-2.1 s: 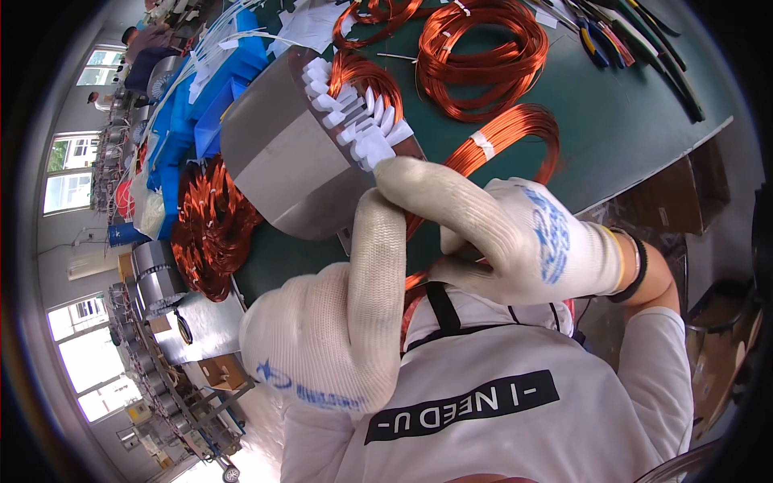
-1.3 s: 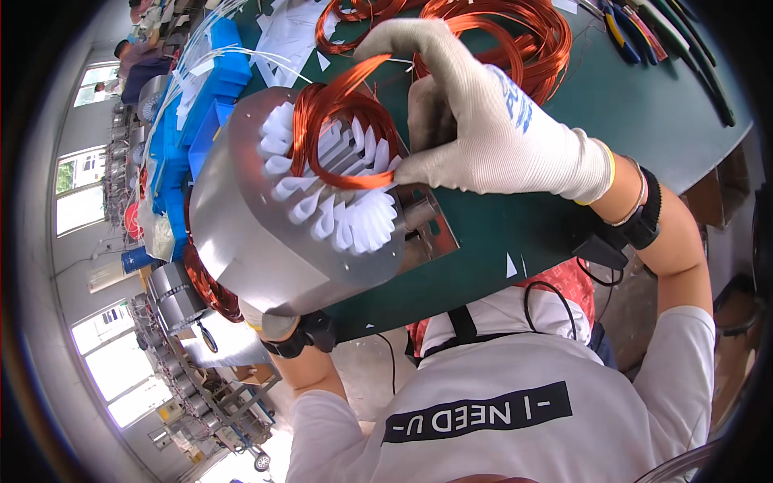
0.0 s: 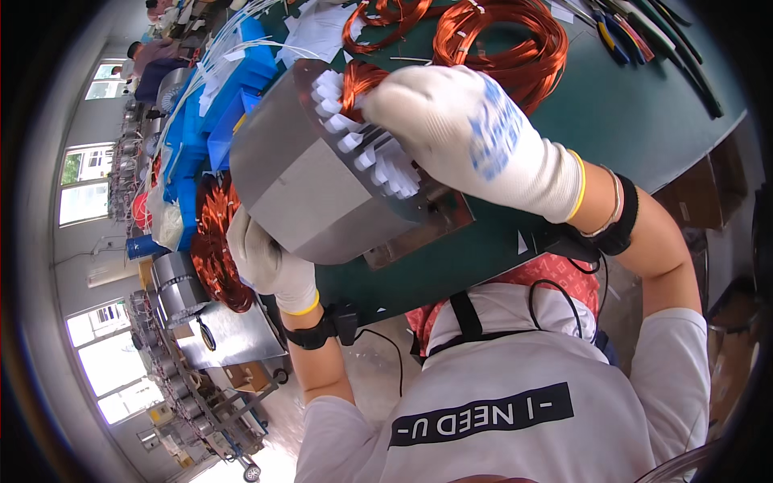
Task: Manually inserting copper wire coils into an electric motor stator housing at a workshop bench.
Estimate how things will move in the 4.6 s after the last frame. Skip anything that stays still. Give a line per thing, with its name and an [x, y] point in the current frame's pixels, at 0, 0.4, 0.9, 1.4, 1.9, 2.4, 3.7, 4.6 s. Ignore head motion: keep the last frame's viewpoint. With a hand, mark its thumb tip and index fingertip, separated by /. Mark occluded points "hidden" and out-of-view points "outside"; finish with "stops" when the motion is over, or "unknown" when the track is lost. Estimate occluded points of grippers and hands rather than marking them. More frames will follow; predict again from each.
copper wire coil: [368, 91] [366, 85] [250, 151] [312, 164] [316, 172] [325, 110] [415, 124] [415, 124]
white insulation paper strip: hidden hidden hidden hidden hidden hidden [322, 78] [450, 314]
left hand: [289, 205]/[263, 197] [299, 192]/[275, 177] [305, 161]/[281, 159] [315, 189]/[313, 195] [294, 176]/[292, 164] [269, 114]/[318, 103] [297, 369]/[255, 351] [441, 312]/[419, 312]
right hand: [414, 134]/[380, 113] [397, 109]/[381, 95] [407, 92]/[408, 74] [460, 89]/[480, 93] [447, 54]/[433, 42] [367, 33]/[363, 64] [328, 85]/[305, 75] [465, 322]/[441, 285]

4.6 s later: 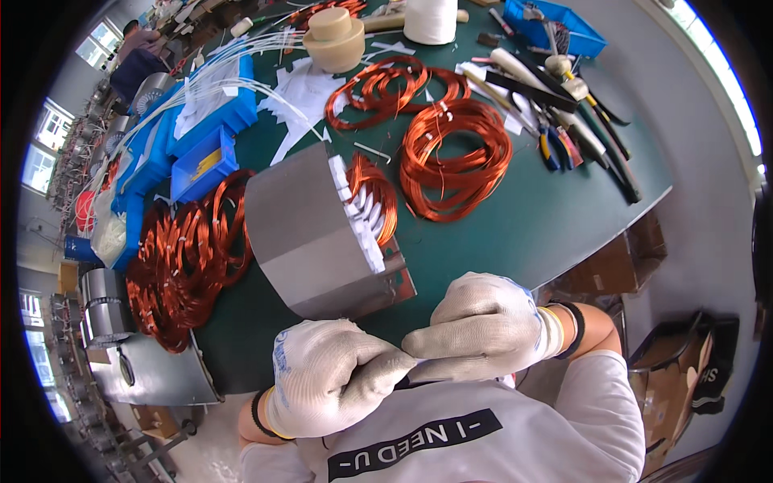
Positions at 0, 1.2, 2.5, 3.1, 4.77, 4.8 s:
copper wire coil: [455, 157] [455, 157] [455, 157] [455, 157] outside outside
white insulation paper strip: [413, 360] [399, 230] [378, 240] [378, 240] hidden hidden
left hand: [409, 358]/[390, 359] [288, 260]/[279, 251] [278, 276]/[272, 267] [292, 286]/[285, 271] unknown
right hand: [420, 369]/[408, 338] [389, 248]/[381, 242] [398, 248]/[392, 246] [391, 246]/[387, 243] [465, 107]/[423, 102] [468, 114]/[416, 104]

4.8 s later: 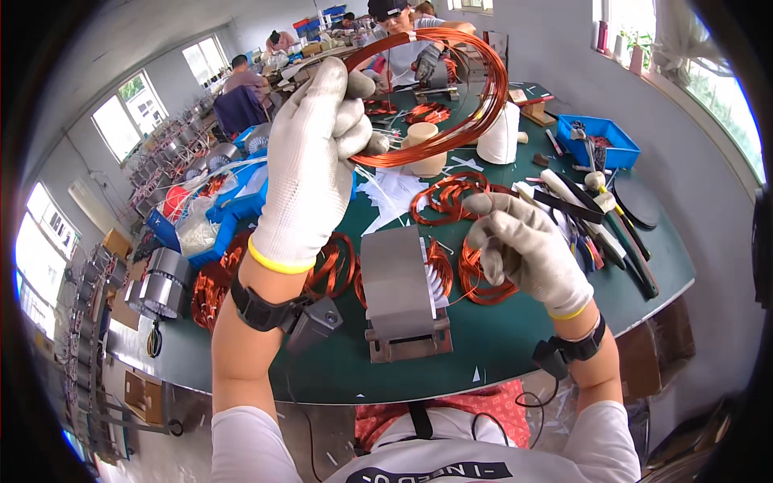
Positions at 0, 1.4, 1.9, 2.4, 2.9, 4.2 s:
copper wire coil: [420, 98] [439, 163] [444, 171] [442, 173] [453, 186] [468, 174]
left hand: [330, 61]/[365, 86] [312, 132]/[332, 211] [328, 131]/[387, 158] [350, 128]/[391, 169] [385, 125]/[436, 173] [442, 257]/[443, 253]
right hand: [497, 217]/[472, 209] [534, 125]/[549, 126] [571, 135]/[554, 135] [565, 160]/[545, 124] [438, 278]/[426, 252] [505, 230]/[514, 160]

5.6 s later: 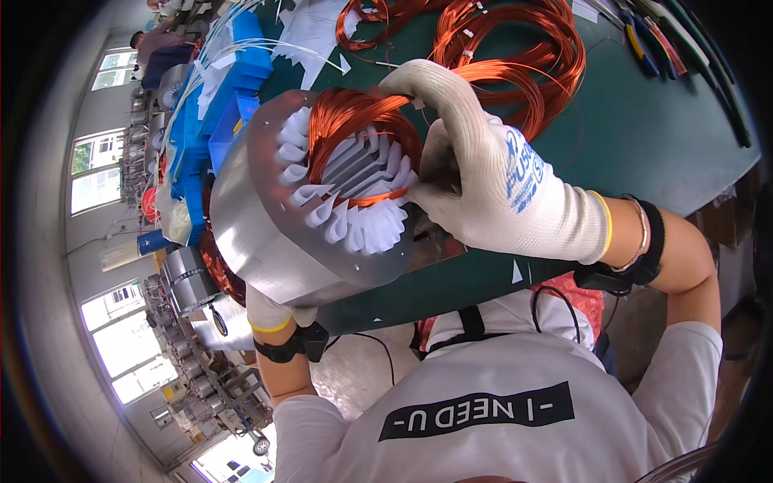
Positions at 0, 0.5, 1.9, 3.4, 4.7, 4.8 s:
copper wire coil: [417, 121] [439, 103] [307, 199] [408, 141] [415, 142] [421, 137]
left hand: [294, 324]/[281, 286] [308, 286]/[294, 251] [392, 265]/[343, 216] [280, 236]/[283, 222] [279, 235]/[275, 215] [285, 229]/[276, 206]
right hand: [428, 181]/[395, 68] [420, 213]/[348, 124] [457, 208]/[460, 178] [426, 194]/[444, 193] [429, 178]/[445, 162] [432, 177]/[451, 168]

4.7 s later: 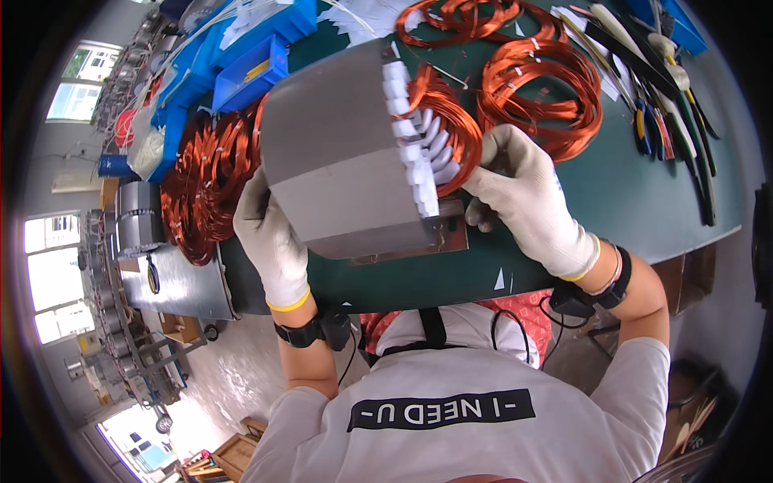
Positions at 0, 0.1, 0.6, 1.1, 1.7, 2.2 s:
copper wire coil: [459, 139] [468, 136] [470, 133] [462, 142] [470, 135] [472, 130]
left hand: [278, 183]/[279, 162] [289, 178]/[285, 152] [289, 181]/[286, 156] [273, 200]/[279, 170] [277, 194]/[282, 158] [279, 182]/[282, 148]
right hand: [463, 173]/[476, 166] [466, 173]/[480, 172] [486, 182]/[477, 139] [456, 207]/[468, 133] [494, 194]/[491, 122] [474, 312]/[472, 264]

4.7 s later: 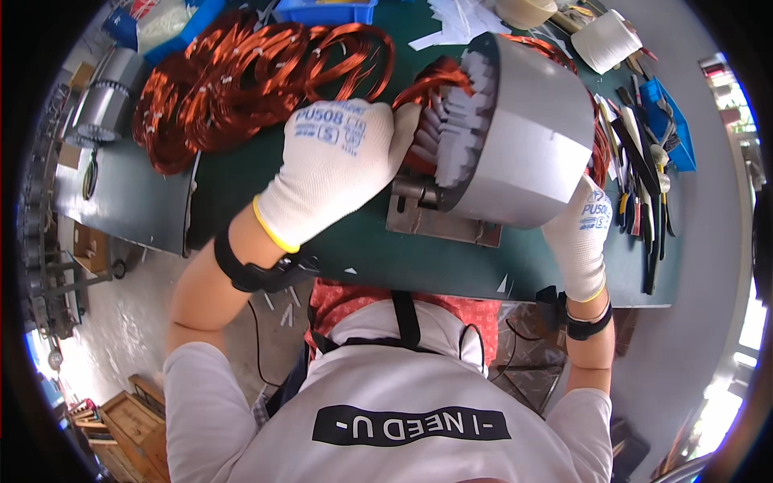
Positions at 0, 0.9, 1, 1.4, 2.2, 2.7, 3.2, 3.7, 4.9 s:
copper wire coil: [423, 103] [500, 120] [497, 112] [500, 113] [431, 100] stops
white insulation paper strip: hidden hidden hidden hidden [440, 46] [432, 53] [550, 38] [622, 67] [523, 168]
left hand: [375, 134]/[395, 113] [395, 36]/[430, 56] [377, 27]/[426, 53] [397, 7]/[450, 58] [388, 32]/[404, 52] [390, 34]/[402, 54] [402, 41]/[408, 53] [591, 99]/[618, 27] unknown
right hand: [552, 172]/[559, 186] [542, 71]/[495, 77] [540, 79]/[524, 72] [533, 61]/[503, 62] [448, 55]/[441, 41] [448, 45]/[460, 38] outside [659, 40]/[630, 55] [518, 180]/[515, 169]

